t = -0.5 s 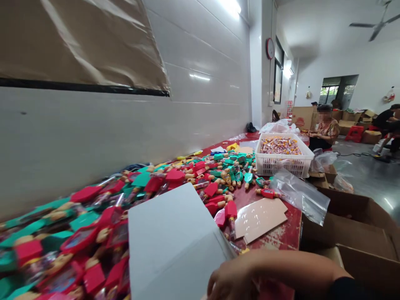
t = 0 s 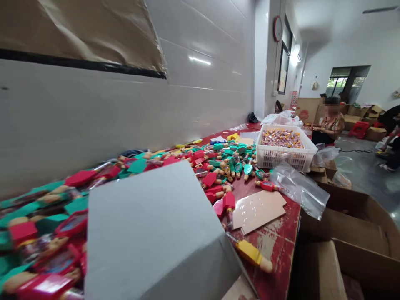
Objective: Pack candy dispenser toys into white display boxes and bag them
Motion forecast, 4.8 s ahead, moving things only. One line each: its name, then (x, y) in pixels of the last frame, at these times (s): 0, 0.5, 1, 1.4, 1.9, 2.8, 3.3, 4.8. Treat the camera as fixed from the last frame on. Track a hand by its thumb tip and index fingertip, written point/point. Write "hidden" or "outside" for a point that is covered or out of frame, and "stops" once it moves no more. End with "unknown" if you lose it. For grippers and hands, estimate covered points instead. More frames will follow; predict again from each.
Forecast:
white display box: (138, 230) (93, 219) (88, 236) (133, 216) stops
brown cardboard insert: hidden outside (210, 285) stops

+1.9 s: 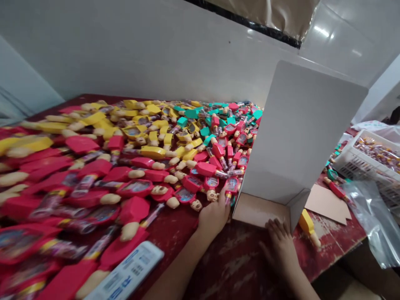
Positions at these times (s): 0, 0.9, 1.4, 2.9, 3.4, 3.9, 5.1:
red candy dispenser toy: (232, 186) (263, 202) (260, 193) hidden (262, 184) stops
red candy dispenser toy: hidden (207, 220) (207, 220) hidden hidden (258, 197) (258, 197)
red candy dispenser toy: (211, 183) (211, 183) (211, 183) hidden hidden (216, 212) (283, 228)
left hand: (223, 201)/(221, 190) (242, 215)/(242, 203) (246, 216)/(246, 204) unknown
right hand: (266, 243)/(264, 227) (263, 192)/(265, 200) (253, 190)/(257, 188) unknown

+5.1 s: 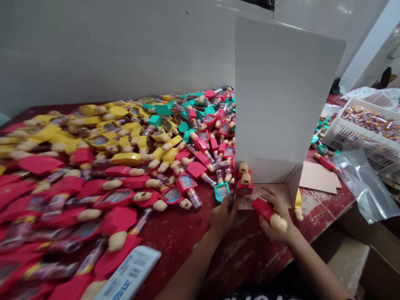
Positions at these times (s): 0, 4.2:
red candy dispenser toy: (265, 210) (248, 205)
yellow candy dispenser toy: (298, 202) (262, 185)
left hand: (235, 202)/(232, 193) (234, 197)/(235, 175)
right hand: (262, 216)/(259, 204) (262, 187)/(263, 180)

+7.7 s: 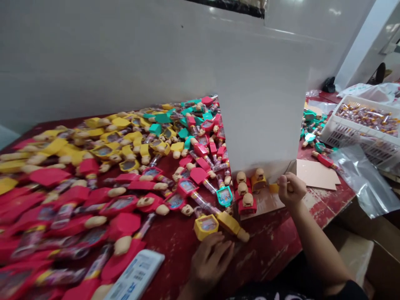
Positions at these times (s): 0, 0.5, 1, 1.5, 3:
yellow candy dispenser toy: (276, 187) (277, 175) (272, 178) (274, 173) (274, 173)
yellow candy dispenser toy: (229, 223) (229, 223) (229, 223) (230, 221) (259, 185)
yellow candy dispenser toy: (206, 226) (212, 223) (213, 223) (216, 229) (249, 226)
left hand: (227, 241)/(229, 243) (233, 239)/(234, 234) (224, 244)/(229, 236) (201, 243)/(217, 223) (247, 229)/(251, 218)
right hand: (280, 177)/(280, 186) (286, 156)/(285, 169) (275, 168)/(274, 170) (243, 241)/(232, 237) (258, 190)/(261, 181)

